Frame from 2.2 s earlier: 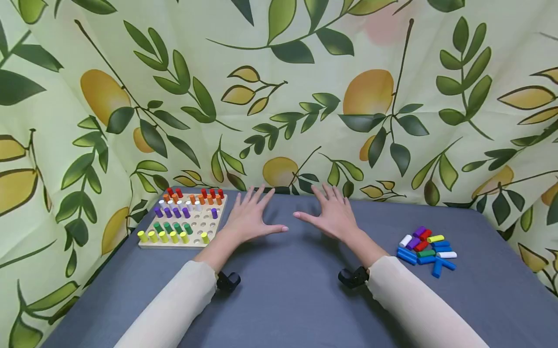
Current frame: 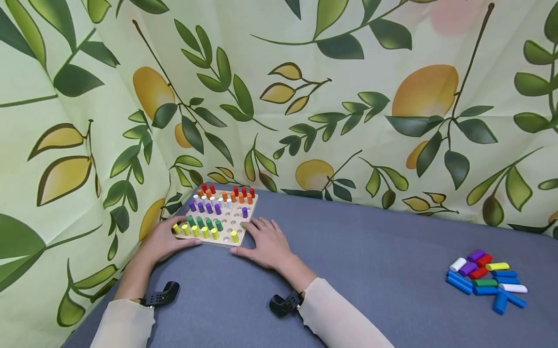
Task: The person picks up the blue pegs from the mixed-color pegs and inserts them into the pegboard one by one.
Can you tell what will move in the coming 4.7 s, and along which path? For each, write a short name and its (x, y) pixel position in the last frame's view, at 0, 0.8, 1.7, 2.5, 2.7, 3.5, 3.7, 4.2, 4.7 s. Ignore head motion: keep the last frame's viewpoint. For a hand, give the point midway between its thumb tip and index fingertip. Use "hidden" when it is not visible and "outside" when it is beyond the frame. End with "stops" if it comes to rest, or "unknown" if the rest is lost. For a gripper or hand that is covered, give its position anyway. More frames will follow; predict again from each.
wooden pegboard with colored pegs: (217, 217) (230, 222) (280, 229) (335, 237) (349, 240) (354, 239) stops
left hand: (193, 229) (206, 232) (255, 244) (310, 254) (323, 256) stops
right hand: (237, 236) (251, 242) (308, 253) (371, 266) (385, 267) (399, 261) (410, 256) (451, 267) (467, 282)

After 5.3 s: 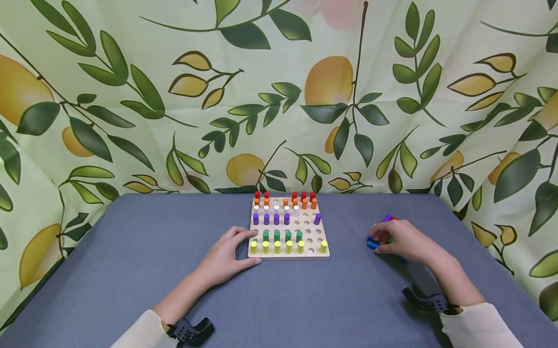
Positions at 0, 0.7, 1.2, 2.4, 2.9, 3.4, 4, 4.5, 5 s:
blue peg: (373, 246) (372, 245) (363, 239) (318, 219) (320, 223) (322, 222) (320, 224) stops
right hand: (376, 249) (374, 250) (364, 243) (321, 217) (324, 222) (325, 221) (322, 224) (320, 226) (321, 228)

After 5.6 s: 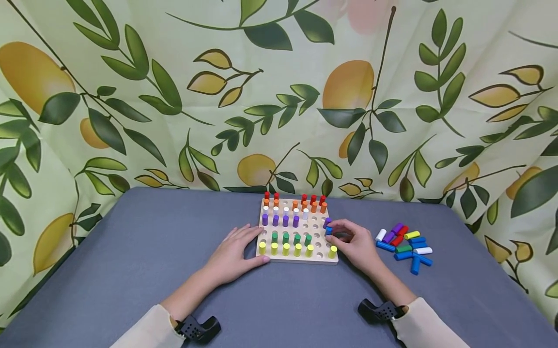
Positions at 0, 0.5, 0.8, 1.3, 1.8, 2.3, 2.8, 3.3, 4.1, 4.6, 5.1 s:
blue peg: (385, 246) (385, 246) (385, 246) (385, 246) (385, 246) (382, 245) (376, 246) (368, 244) (351, 224) (330, 215) (324, 220)
right hand: (331, 234) (337, 239) (343, 247) (363, 245) (384, 241) (387, 246) (378, 249) (370, 247) (352, 224) (332, 214) (327, 215)

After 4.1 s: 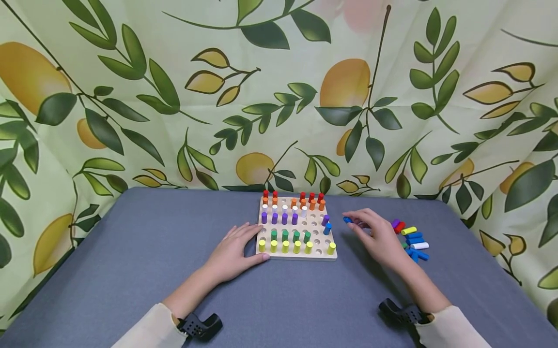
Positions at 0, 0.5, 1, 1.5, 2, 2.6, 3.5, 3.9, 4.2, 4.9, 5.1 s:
blue peg: (349, 220) (329, 212) (322, 217) (319, 222) (316, 226) stops
right hand: (350, 221) (330, 212) (325, 213) (321, 221) (319, 225) (319, 226) (319, 231) (319, 230) (322, 229) (356, 209) (367, 207)

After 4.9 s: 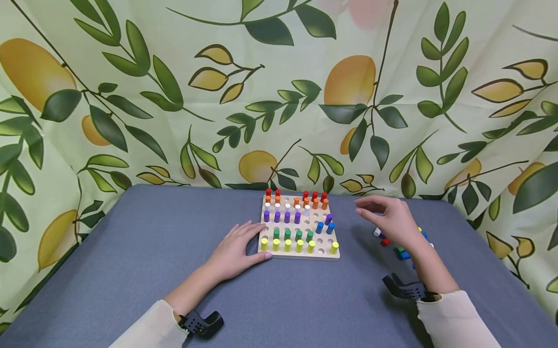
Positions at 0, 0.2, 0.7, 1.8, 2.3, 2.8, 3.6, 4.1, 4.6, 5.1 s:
right hand: (360, 209) (371, 206) (389, 210) (389, 226) (385, 229) (384, 229) (386, 222) (390, 217) stops

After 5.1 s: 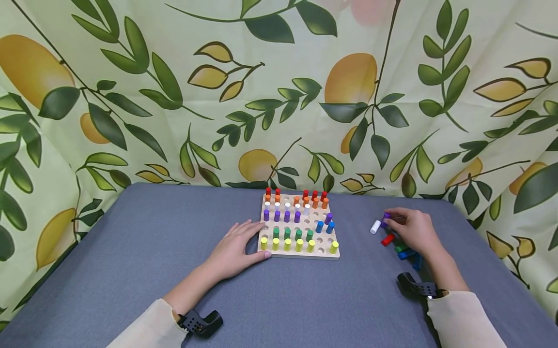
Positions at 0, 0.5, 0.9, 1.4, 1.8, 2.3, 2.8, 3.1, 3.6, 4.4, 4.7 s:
purple peg: (385, 219) (383, 212) (375, 201) (346, 187) (326, 188) (319, 200) (314, 208) (312, 214) (312, 218) (308, 225) (308, 225)
right hand: (390, 219) (387, 210) (378, 199) (349, 186) (330, 187) (321, 200) (316, 208) (315, 214) (314, 219) (310, 226) (310, 227)

